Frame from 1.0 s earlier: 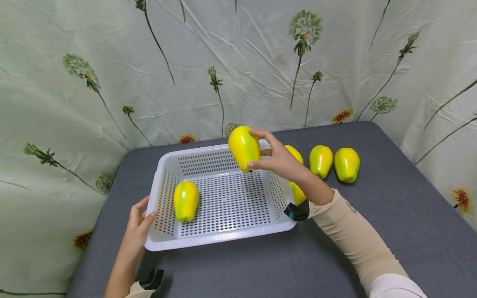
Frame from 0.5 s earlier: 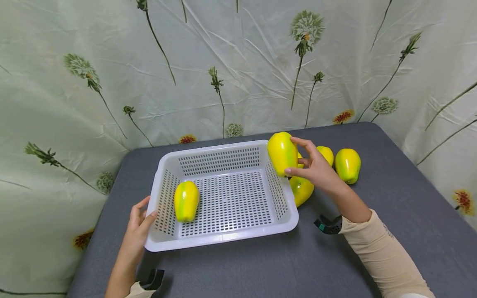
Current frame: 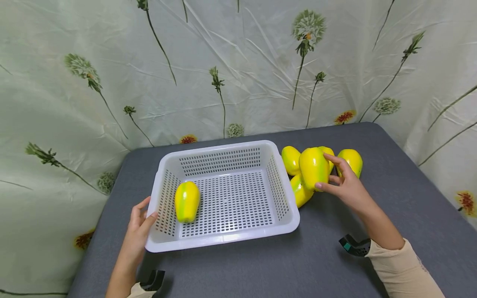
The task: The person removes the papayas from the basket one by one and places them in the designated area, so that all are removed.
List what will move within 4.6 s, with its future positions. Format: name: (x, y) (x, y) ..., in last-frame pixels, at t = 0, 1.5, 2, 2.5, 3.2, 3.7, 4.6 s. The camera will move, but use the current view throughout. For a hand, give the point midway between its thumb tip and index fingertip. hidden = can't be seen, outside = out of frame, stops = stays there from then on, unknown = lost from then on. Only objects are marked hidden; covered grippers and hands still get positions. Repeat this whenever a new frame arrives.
yellow-green papaya: (314, 168) (326, 197) stops
right hand: (319, 169) (333, 193) (334, 170) (304, 156) (239, 154) (204, 166) (181, 190)

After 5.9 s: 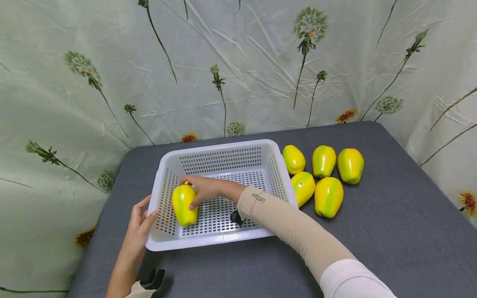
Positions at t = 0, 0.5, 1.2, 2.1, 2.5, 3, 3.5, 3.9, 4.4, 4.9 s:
yellow-green papaya: (185, 204) (185, 206) (184, 199) (202, 179) (214, 172) (240, 164) (271, 161) (297, 165) (330, 173) (356, 192)
right hand: (181, 197) (178, 199) (180, 191) (202, 169) (216, 161) (245, 154) (278, 153) (305, 157) (340, 167) (364, 183)

